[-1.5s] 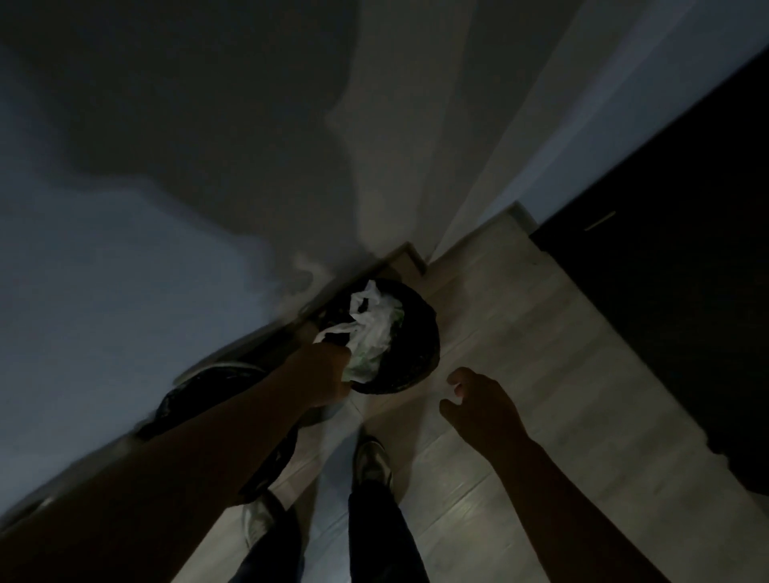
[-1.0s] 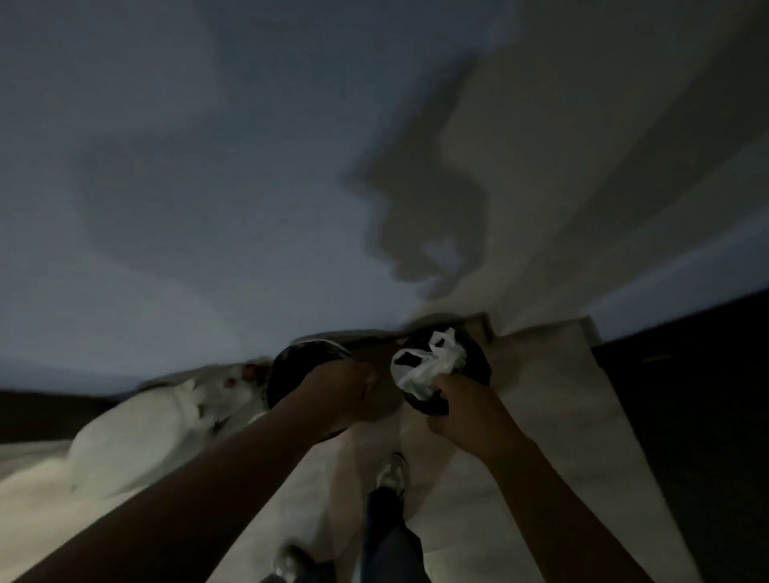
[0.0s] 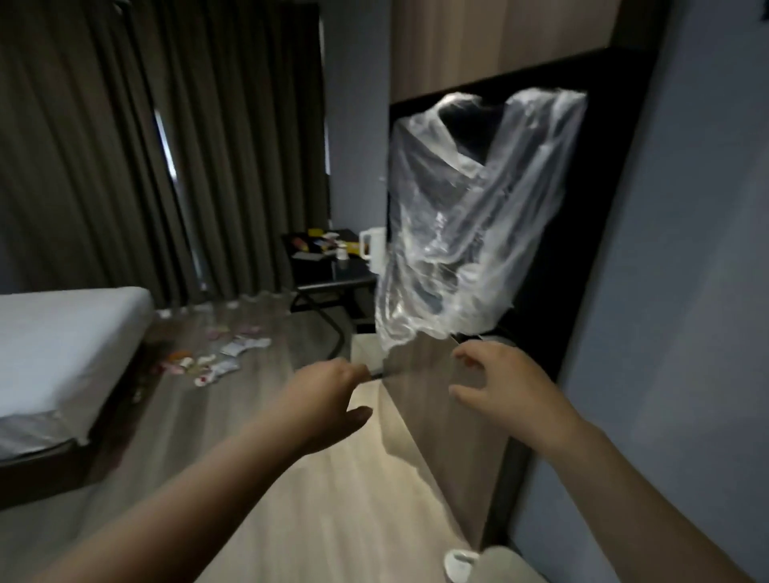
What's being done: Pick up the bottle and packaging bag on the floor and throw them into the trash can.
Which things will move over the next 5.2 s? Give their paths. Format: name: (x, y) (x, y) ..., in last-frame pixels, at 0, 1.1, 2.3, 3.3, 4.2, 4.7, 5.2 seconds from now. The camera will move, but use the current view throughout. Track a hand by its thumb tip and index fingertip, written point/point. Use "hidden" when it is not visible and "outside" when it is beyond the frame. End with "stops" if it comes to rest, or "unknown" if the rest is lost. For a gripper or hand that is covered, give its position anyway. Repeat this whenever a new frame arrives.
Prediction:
left hand: (378, 404)/(375, 374) (181, 218)/(176, 202) (133, 199)/(130, 192) (165, 229)/(164, 227) (196, 340)/(194, 339) (206, 360)/(200, 362) (209, 370)/(203, 364)
right hand: (450, 391)/(449, 359) (226, 213)/(222, 198) (161, 200)/(160, 192) (185, 231)/(186, 228) (214, 332)/(216, 329) (217, 355)/(217, 353) (225, 365)/(221, 358)

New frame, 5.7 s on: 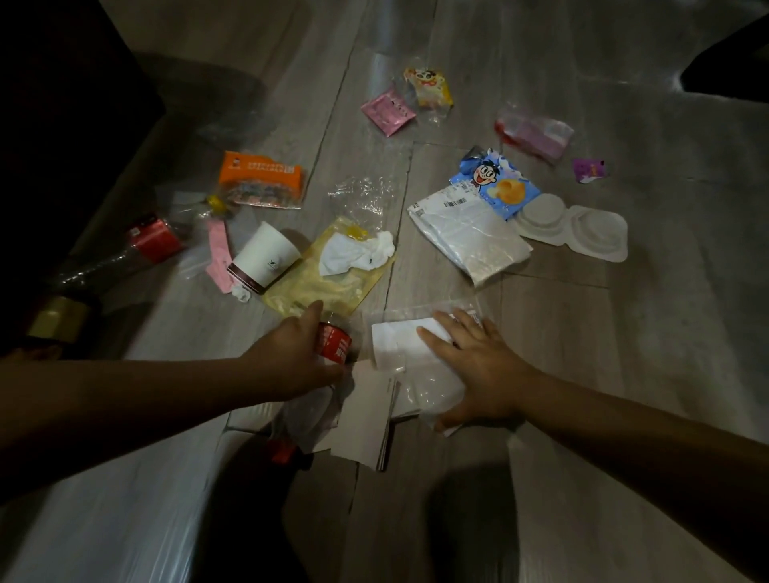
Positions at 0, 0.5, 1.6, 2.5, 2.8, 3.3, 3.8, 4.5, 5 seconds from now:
clear bottle with red cap and label: (311, 391) (296, 377) (286, 381) (291, 376) (286, 378) (288, 357) (249, 56) hidden hidden
white and clear packaging bags: (421, 363) (436, 367) (440, 360) (441, 372) (452, 364) (474, 346) (549, 86) hidden hidden
left hand: (347, 367)/(323, 292) (325, 363)/(301, 286) (319, 370)/(298, 289) (321, 365)/(301, 288) (320, 365)/(297, 287) (319, 344)/(306, 271) (311, 20)/outside unknown
right hand: (435, 426)/(422, 322) (437, 408)/(441, 322) (443, 402)/(447, 299) (443, 414)/(442, 331) (438, 389)/(453, 321) (462, 329)/(476, 293) outside unknown

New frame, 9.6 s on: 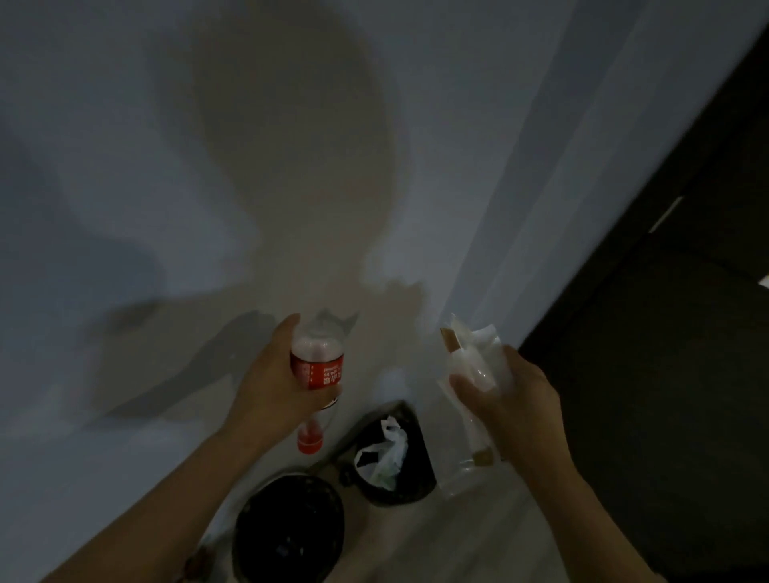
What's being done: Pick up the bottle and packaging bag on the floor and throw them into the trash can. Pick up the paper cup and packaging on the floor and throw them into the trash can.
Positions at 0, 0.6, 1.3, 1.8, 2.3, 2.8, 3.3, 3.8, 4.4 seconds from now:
clear bottle with red cap and label: (315, 387) (282, 479) (285, 528) (276, 530) stops
white and clear packaging bags: (469, 403) (419, 418) (424, 467) (403, 444) (402, 468) (392, 455) stops
left hand: (343, 391)/(305, 315) (321, 442)/(296, 422) (331, 493)/(318, 482) (367, 468)/(361, 462) (364, 463)/(357, 454) (370, 455)/(368, 452) (375, 449)/(371, 448) (407, 437)/(399, 434) (286, 519)/(254, 487)
right hand: (451, 380)/(481, 348) (409, 409)/(424, 396) (411, 463)/(423, 453) (398, 433)/(412, 420) (396, 461)/(413, 447) (400, 452)/(405, 440) (420, 458)/(419, 447) (446, 431)/(439, 421) (337, 444)/(309, 415)

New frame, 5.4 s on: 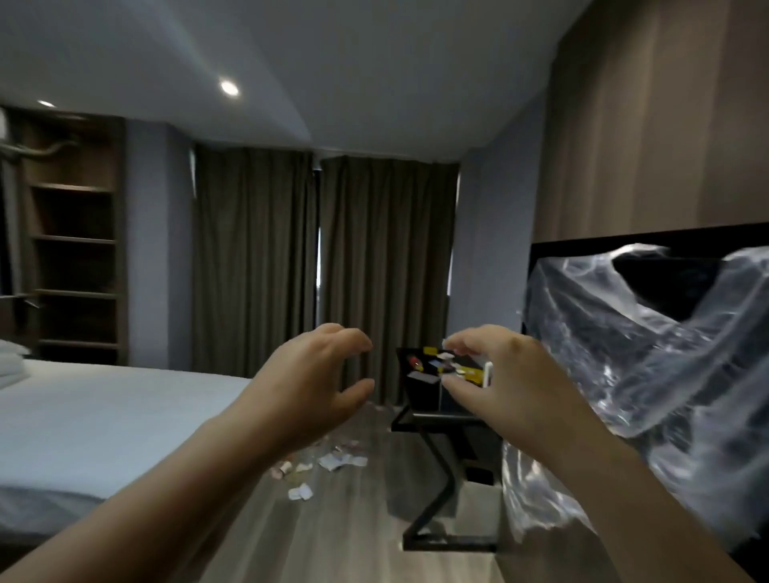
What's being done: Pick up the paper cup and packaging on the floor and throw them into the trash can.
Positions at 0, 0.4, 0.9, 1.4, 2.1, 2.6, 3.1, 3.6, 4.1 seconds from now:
left hand: (379, 380)/(381, 338) (323, 344)/(322, 321) (285, 314)/(287, 300) (302, 316)/(302, 308) (299, 318)/(298, 314) (299, 331)/(298, 328) (298, 360)/(296, 361) (290, 412)/(287, 413) (287, 457)/(284, 456)
right hand: (441, 377)/(437, 345) (361, 338)/(360, 317) (313, 313)/(314, 299) (323, 313)/(324, 304) (316, 318)/(317, 314) (316, 332)/(316, 330) (318, 356)/(317, 355) (311, 404)/(311, 402) (304, 453)/(304, 448)

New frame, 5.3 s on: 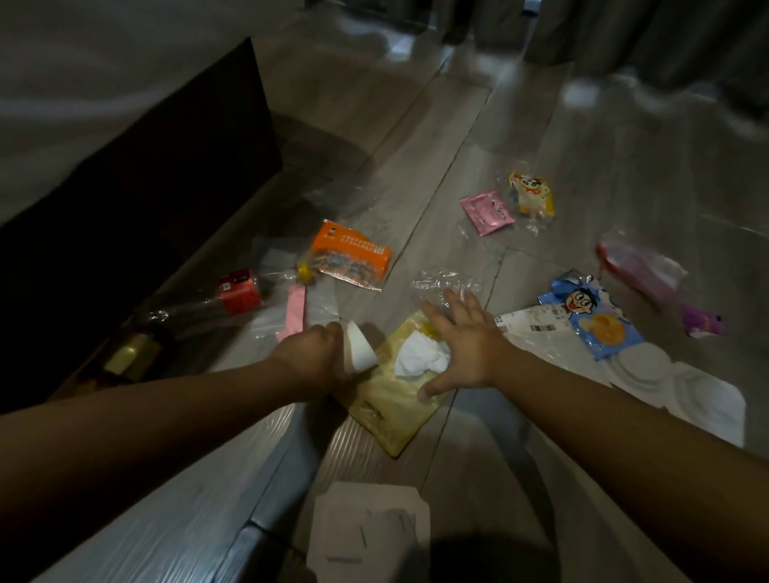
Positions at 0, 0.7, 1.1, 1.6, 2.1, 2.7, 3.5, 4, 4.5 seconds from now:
white paper cup: (354, 350) (315, 385) (303, 383) (296, 376) (294, 373) (299, 371) (302, 370) (301, 368) (304, 355)
yellow packaging with tissue and white card: (399, 382) (380, 410) (381, 407) (397, 372) (395, 379) (394, 388) (396, 386) (394, 383) (408, 354)
left hand: (361, 371)/(343, 328) (320, 414)/(305, 357) (306, 412)/(290, 362) (297, 401)/(282, 353) (293, 400)/(280, 350) (302, 397)/(289, 349) (299, 397)/(288, 347) (299, 392)/(289, 343) (306, 383)/(291, 333)
right hand: (421, 394)/(424, 298) (380, 480)/(411, 363) (375, 559)/(370, 406) (374, 464)/(405, 344) (374, 488)/(387, 370) (376, 471)/(387, 394) (385, 475)/(392, 395) (391, 471)/(394, 404) (403, 407)/(399, 369)

